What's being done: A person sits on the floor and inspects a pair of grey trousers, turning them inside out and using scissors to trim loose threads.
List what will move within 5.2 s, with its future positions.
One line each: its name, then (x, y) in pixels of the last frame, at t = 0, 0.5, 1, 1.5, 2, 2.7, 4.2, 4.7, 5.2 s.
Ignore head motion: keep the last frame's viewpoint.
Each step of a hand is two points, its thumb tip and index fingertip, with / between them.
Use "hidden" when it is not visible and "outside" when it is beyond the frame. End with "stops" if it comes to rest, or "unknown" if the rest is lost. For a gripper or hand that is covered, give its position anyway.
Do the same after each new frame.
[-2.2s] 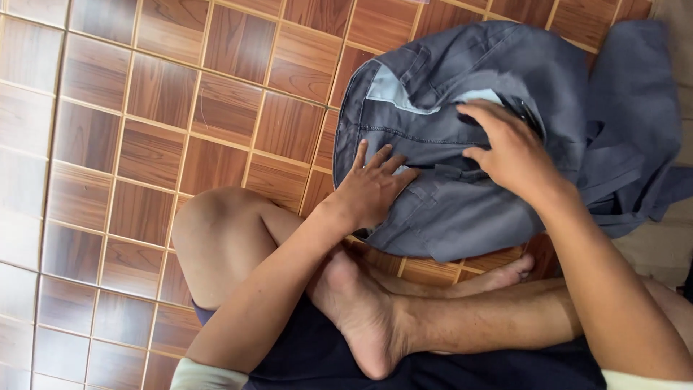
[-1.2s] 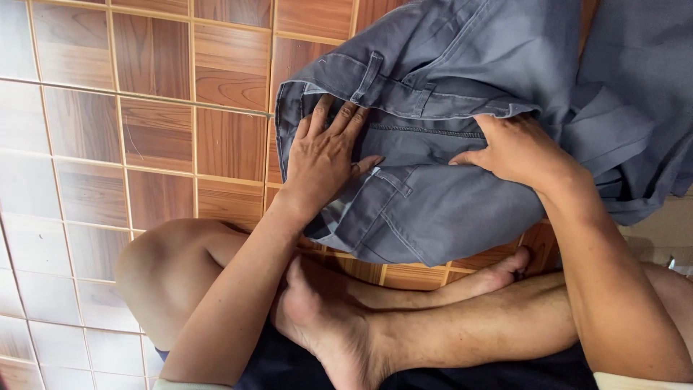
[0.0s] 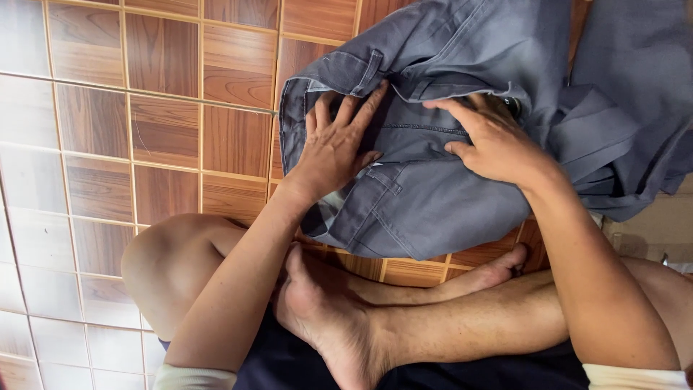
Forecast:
grey trousers: (476, 121) (479, 123) (472, 118) (482, 114) (491, 140) (489, 144) (498, 145) (499, 139) (482, 128)
left hand: (376, 158)/(381, 87) (371, 149)/(371, 111) (360, 192)/(378, 144) (358, 198)/(386, 152) (395, 174)/(414, 161) (416, 170)/(418, 136) (420, 183)/(394, 94) (402, 165)/(377, 105) (375, 96)/(365, 62)
right hand: (450, 150)/(427, 112) (450, 151)/(442, 106) (422, 137)/(406, 116) (400, 139)/(376, 108) (484, 177)/(482, 162) (475, 165)/(476, 151) (472, 173)/(443, 123) (441, 89)/(472, 69) (422, 142)/(422, 124)

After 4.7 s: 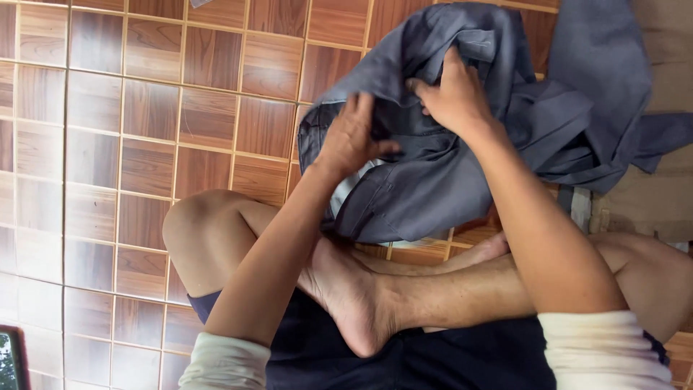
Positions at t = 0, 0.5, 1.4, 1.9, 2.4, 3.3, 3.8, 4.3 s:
grey trousers: (466, 119) (453, 113) (449, 117) (452, 117) (452, 117) (456, 123) (463, 133) (469, 120)
left hand: (392, 148)/(370, 98) (370, 94)/(361, 69) (365, 113)/(365, 123) (390, 107)/(375, 64) (376, 83)/(379, 65) (364, 194)/(348, 112) (361, 200)/(346, 117) (348, 163)/(346, 76)
right hand: (417, 81)/(439, 66) (407, 127)/(406, 112) (462, 67)/(461, 59) (467, 60)/(445, 41) (428, 103)/(416, 89) (471, 202)/(447, 202) (423, 207)/(422, 191) (448, 183)/(429, 133)

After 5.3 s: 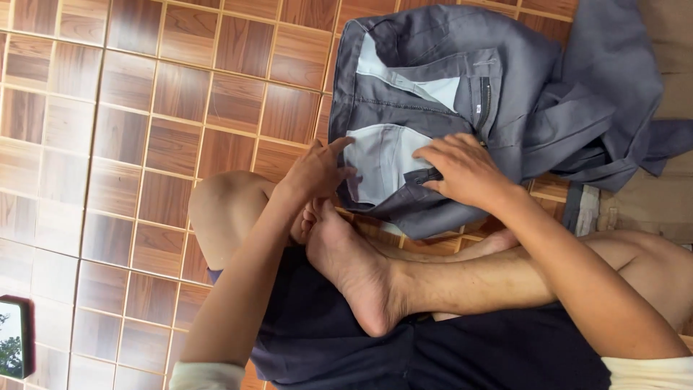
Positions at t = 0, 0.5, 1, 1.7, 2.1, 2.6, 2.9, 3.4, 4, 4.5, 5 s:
grey trousers: (482, 117) (494, 132) (489, 142) (493, 151) (492, 145) (490, 151) (473, 139) (471, 135) (464, 124) (465, 122) (469, 125)
left hand: (353, 174)/(348, 143) (353, 181)/(348, 109) (350, 182)/(347, 109) (415, 173)/(434, 139) (416, 179)/(433, 156) (427, 187)/(441, 168) (418, 196)/(433, 174) (435, 194)/(437, 162) (464, 212)/(451, 178) (457, 211)/(454, 155) (457, 209)/(451, 164)
right hand: (429, 187)/(422, 160) (437, 235)/(408, 212) (452, 197)/(468, 196) (481, 215)/(531, 144) (517, 187)/(557, 154) (470, 183)/(492, 204) (469, 152)/(470, 151) (460, 141)/(473, 133) (441, 129)/(455, 112) (456, 148)/(472, 136) (448, 130)/(470, 129)

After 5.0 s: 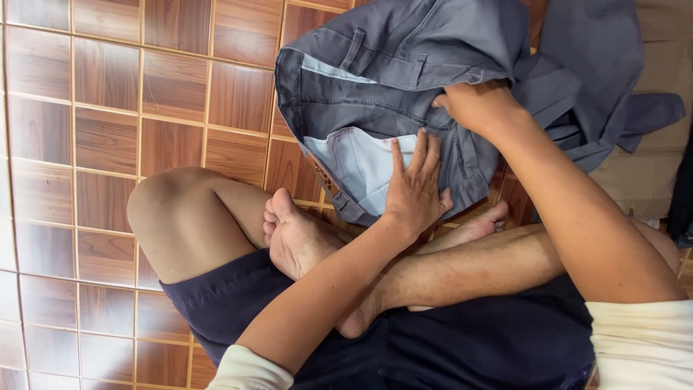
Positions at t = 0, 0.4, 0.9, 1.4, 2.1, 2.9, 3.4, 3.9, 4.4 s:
grey trousers: (455, 97) (449, 101) (457, 103) (452, 104) (441, 92) (480, 113) (492, 108) (478, 112) (477, 112)
left hand: (442, 194)/(435, 144) (448, 189)/(444, 134) (459, 193)/(439, 146) (463, 195)/(453, 149) (444, 189)/(435, 148) (415, 146)/(403, 109) (440, 161)/(435, 130) (446, 178)/(439, 172) (435, 187)/(430, 163)
right hand: (431, 102)/(456, 100) (447, 115)/(465, 122) (466, 126)/(489, 132) (463, 127)/(482, 122) (432, 80)/(434, 55) (493, 180)/(486, 128) (482, 150)/(465, 130) (452, 134)/(454, 113) (475, 119)/(475, 111)

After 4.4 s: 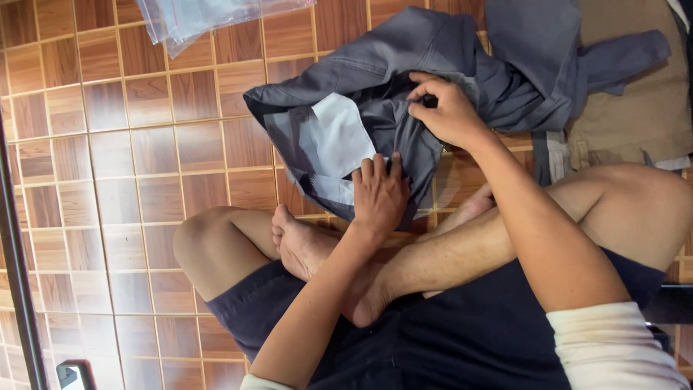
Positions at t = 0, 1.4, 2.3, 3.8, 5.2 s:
grey trousers: (417, 103) (394, 104) (383, 106) (384, 105) (392, 111)
left hand: (404, 175)/(394, 156) (380, 123)/(379, 130) (373, 162)/(381, 153) (387, 160)/(390, 151) (395, 175)/(395, 164)
right hand: (413, 109)/(413, 102) (405, 131)/(391, 95) (396, 151)/(394, 142) (397, 150)/(396, 149) outside

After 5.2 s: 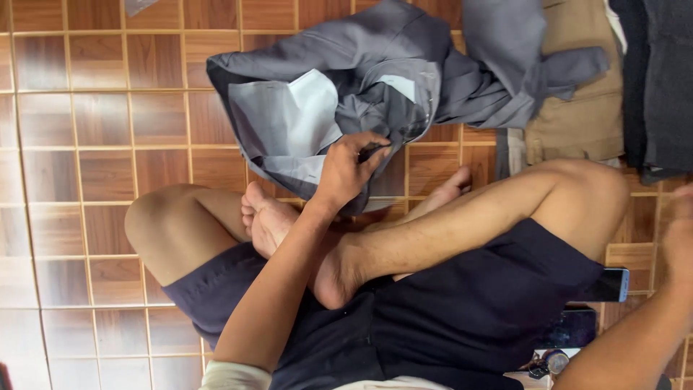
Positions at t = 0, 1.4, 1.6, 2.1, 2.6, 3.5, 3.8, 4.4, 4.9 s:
grey trousers: (384, 89) (392, 85) (392, 85) (392, 85) (393, 84) (389, 85) (398, 83) stops
black-handled scissors: hidden (669, 222) (591, 195) (451, 175) (439, 165) (454, 171) (459, 165) (440, 159) (435, 153)
left hand: (385, 155)/(384, 144) (389, 144)/(382, 141) (397, 150)/(392, 147) (390, 138)/(379, 143) (386, 130)/(380, 135) (391, 145)/(383, 143) (390, 134)/(381, 137) (387, 129)/(382, 134) (389, 126)/(381, 127)
right hand: (677, 216)/(665, 218) (655, 210)/(650, 208) (562, 210)/(607, 182) (454, 200)/(487, 191) (449, 193)/(472, 176) (460, 198)/(491, 183) (466, 192)/(494, 171) (460, 182)/(475, 167) (457, 176)/(472, 156)

